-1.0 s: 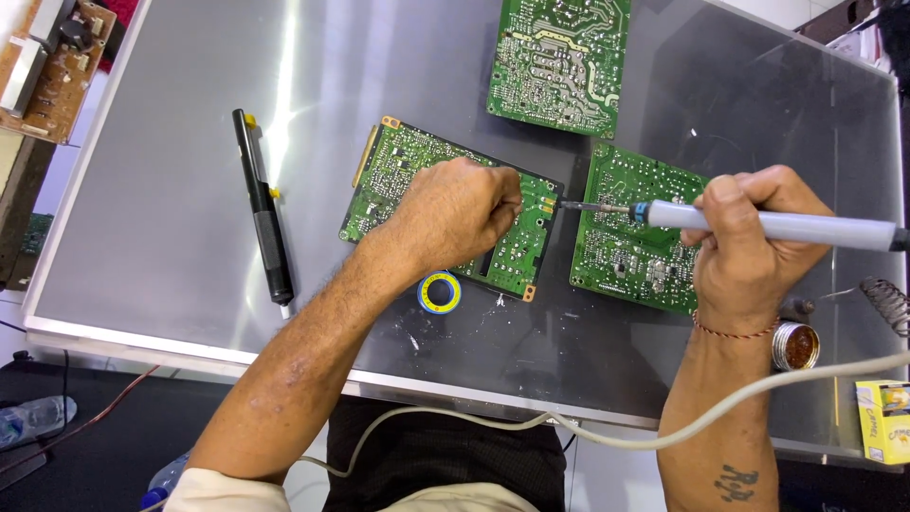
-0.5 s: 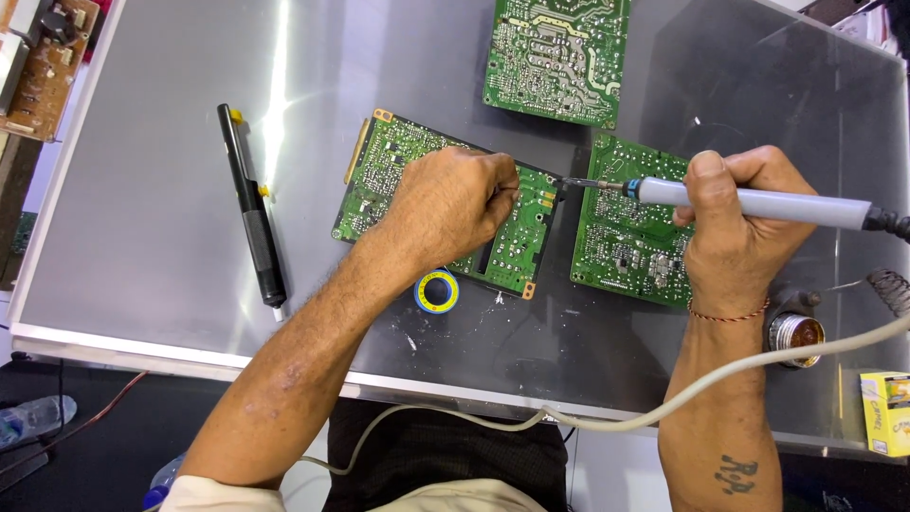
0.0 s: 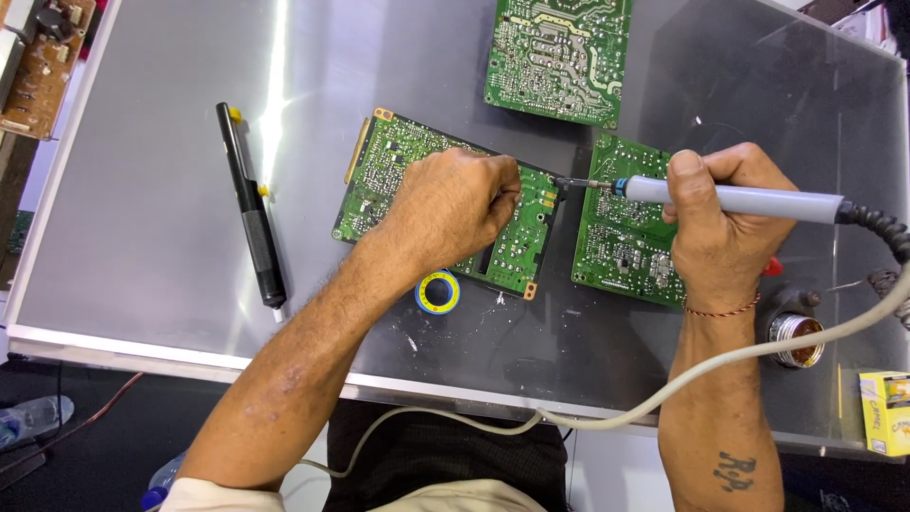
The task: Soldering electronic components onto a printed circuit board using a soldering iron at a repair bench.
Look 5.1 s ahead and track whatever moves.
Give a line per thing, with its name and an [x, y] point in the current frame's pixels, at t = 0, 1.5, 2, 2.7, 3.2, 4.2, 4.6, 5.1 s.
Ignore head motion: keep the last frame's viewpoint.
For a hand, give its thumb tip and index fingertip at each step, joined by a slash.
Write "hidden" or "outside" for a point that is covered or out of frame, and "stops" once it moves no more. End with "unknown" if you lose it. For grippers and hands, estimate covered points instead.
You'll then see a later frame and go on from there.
grey soldering iron: [700, 196] [725, 221] [705, 214] [688, 218] [686, 218] [674, 174] [676, 177] [749, 217]
left hand: [495, 194]/[501, 199] [498, 205]/[500, 208] [513, 188]/[512, 189] [492, 199]/[495, 206] [489, 199]/[496, 207] [497, 197]/[497, 203] [498, 199]/[497, 207] [493, 185]/[497, 187]
right hand: [684, 150]/[689, 187] [717, 180]/[718, 208] [687, 175]/[688, 207] [675, 178]/[672, 210] [671, 178]/[670, 211] [636, 134]/[655, 180] [641, 137]/[660, 182] [748, 172]/[740, 201]

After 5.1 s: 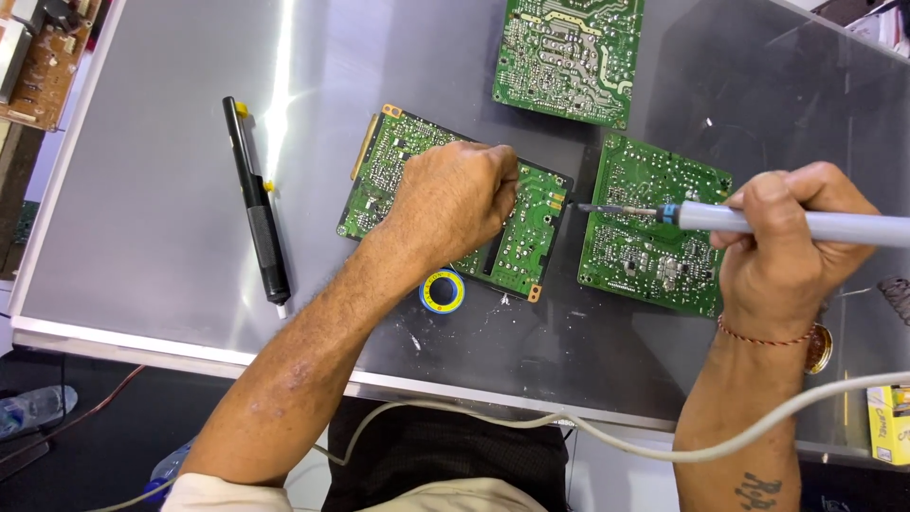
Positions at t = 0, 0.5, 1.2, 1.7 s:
grey soldering iron: [761, 222] [747, 235] [730, 237] [723, 236]
thin solder wire: [532, 200] [532, 196] [438, 303] [453, 290]
left hand: [500, 185]/[503, 187] [533, 207]/[517, 212] [435, 327]/[434, 307] [467, 323]/[448, 302]
right hand: [761, 176]/[752, 206] [742, 195]/[741, 228] [729, 196]/[727, 228] [719, 198]/[721, 228]

